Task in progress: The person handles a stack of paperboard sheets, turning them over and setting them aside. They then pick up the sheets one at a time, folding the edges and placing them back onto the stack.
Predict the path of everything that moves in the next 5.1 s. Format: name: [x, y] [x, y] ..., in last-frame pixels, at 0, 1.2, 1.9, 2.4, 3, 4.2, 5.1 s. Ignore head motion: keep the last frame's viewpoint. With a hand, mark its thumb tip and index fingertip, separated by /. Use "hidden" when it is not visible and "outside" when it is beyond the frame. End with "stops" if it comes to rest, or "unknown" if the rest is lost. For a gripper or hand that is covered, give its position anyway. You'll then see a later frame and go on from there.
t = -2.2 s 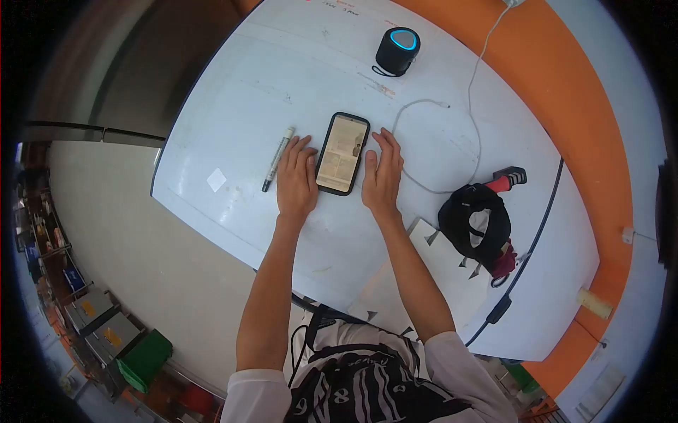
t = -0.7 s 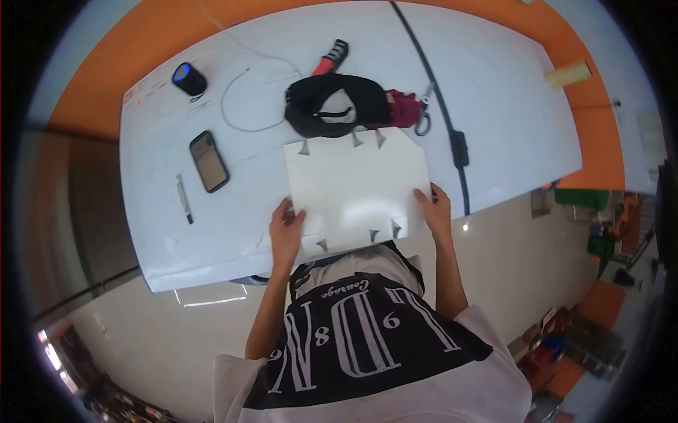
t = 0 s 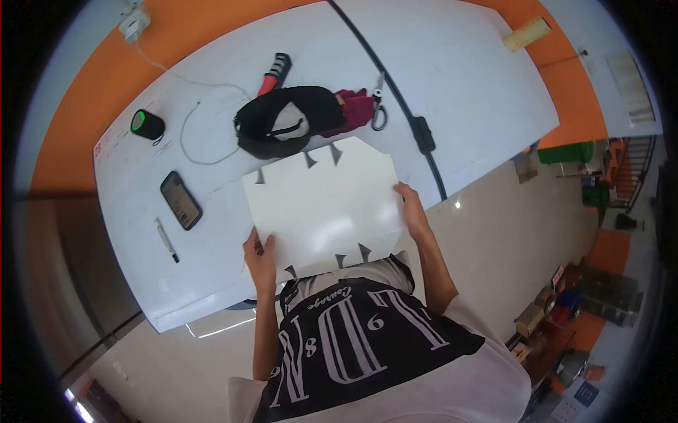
stack of die-cut paperboard sheets: [325, 208] [321, 200] [301, 213] [305, 227] [311, 222] [282, 217] [279, 213]
left hand: [271, 234]/[257, 226] [273, 237]/[255, 227] [216, 231]/[226, 219] [231, 279]/[218, 265] [237, 260]/[229, 258] [243, 221]/[223, 223] [238, 222]/[226, 220]
right hand: [400, 180]/[390, 188] [395, 170]/[380, 178] [372, 210]/[366, 185] [373, 191]/[359, 172] [372, 197]/[366, 183] [354, 186]/[349, 186] [356, 188]/[353, 187]

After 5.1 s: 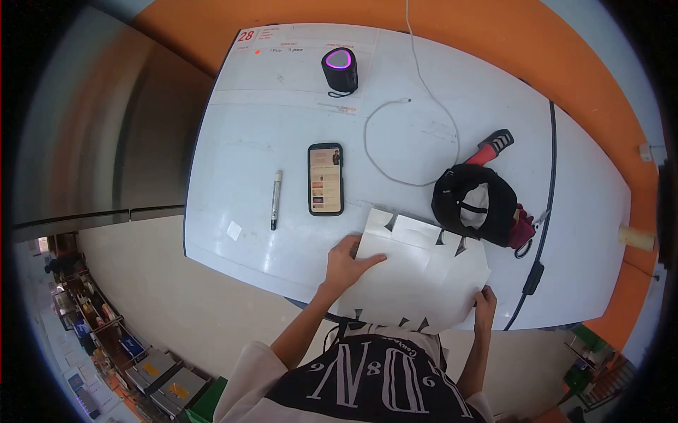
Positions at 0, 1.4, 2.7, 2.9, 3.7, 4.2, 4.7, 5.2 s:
left hand: [381, 254]/[366, 239] [384, 254]/[366, 238] [381, 256]/[364, 240] [381, 256]/[364, 239] [403, 291]/[401, 266] [460, 304]/[473, 279] [457, 304]/[467, 278] unknown

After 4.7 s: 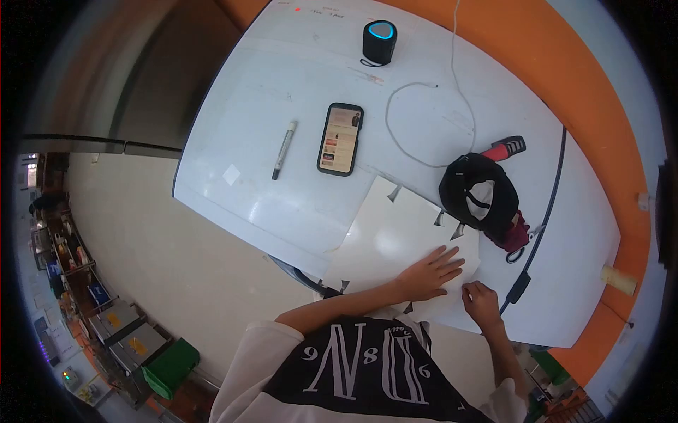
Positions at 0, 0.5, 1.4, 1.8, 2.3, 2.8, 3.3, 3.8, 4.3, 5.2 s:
stack of die-cut paperboard sheets: [400, 245] [400, 245] [400, 245] [400, 245] [406, 246] [411, 246] [413, 251] [406, 249] [394, 245] [401, 257]
right hand: [464, 289]/[467, 287] [464, 286]/[468, 285] [463, 285]/[470, 284] [469, 289]/[473, 285] [469, 286]/[472, 286] [482, 302]/[489, 307] [479, 297]/[481, 293] [477, 309]/[479, 307] [500, 301]/[505, 298] [458, 306]/[478, 292]

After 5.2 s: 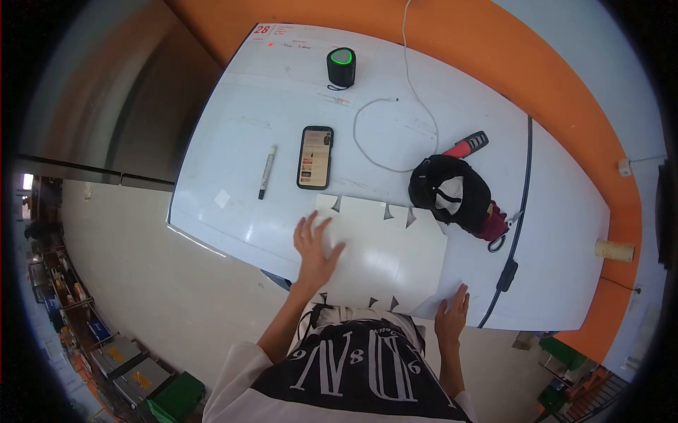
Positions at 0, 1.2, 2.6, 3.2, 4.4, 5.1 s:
stack of die-cut paperboard sheets: [378, 254] [392, 257] [417, 266] [422, 257] [387, 257] [417, 263]
single die-cut paperboard sheet: hidden hidden [423, 257] [354, 243] [453, 244] [418, 256]
left hand: [344, 245]/[333, 218] [338, 259]/[327, 234] [340, 262]/[334, 237] [348, 253]/[341, 237] [338, 238]/[336, 236] [338, 239]/[336, 236]
right hand: [447, 300]/[463, 283] [435, 282]/[452, 273] [461, 291]/[472, 268] [372, 299]/[378, 258] [427, 295]/[429, 284] [396, 213]/[402, 181]

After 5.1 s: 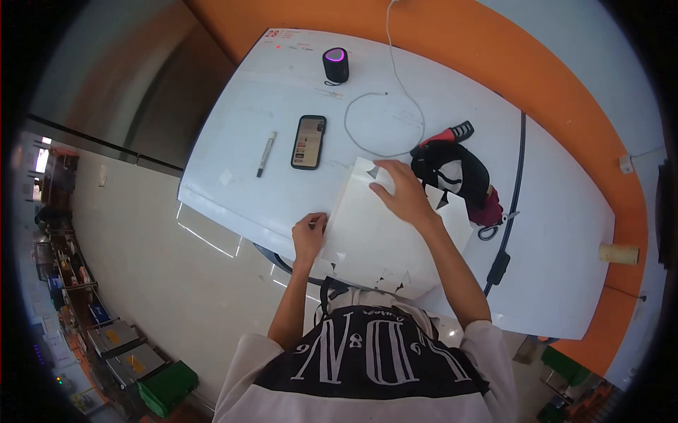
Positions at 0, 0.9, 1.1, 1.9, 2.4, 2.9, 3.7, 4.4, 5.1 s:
stack of die-cut paperboard sheets: [392, 233] [376, 231] [372, 230] [377, 245] [380, 250] [383, 244] [384, 242] [389, 237] [389, 237]
left hand: [323, 215]/[323, 213] [320, 220]/[321, 219] [319, 218]/[322, 218] [314, 217]/[317, 220] [314, 216]/[314, 219] [283, 202]/[285, 206] [303, 146]/[301, 146] [342, 190]/[345, 192] [410, 256]/[412, 254]
right hand: [373, 185]/[379, 155] [342, 185]/[357, 172] [345, 183]/[357, 171] [338, 206]/[348, 189] [341, 207]/[349, 192] [351, 199]/[360, 182] [346, 187]/[354, 171] [362, 208]/[363, 201] [455, 273]/[457, 270]

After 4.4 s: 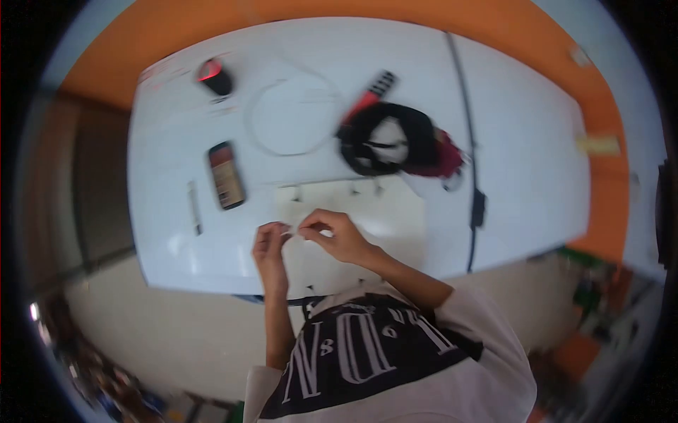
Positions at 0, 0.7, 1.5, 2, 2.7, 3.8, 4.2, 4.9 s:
left hand: [275, 224]/[280, 223] [376, 253]/[378, 249] [250, 256]/[248, 252] [249, 256]/[249, 253] [247, 255]/[241, 251] [353, 278]/[362, 274] [356, 257]/[363, 251] [362, 257]/[355, 233]
right hand: [303, 233]/[301, 225] [431, 245]/[432, 240] [437, 240]/[439, 239] [440, 240]/[441, 236] [435, 236]/[436, 234] [365, 278]/[360, 267] [371, 262]/[369, 256] [366, 266]/[360, 258]

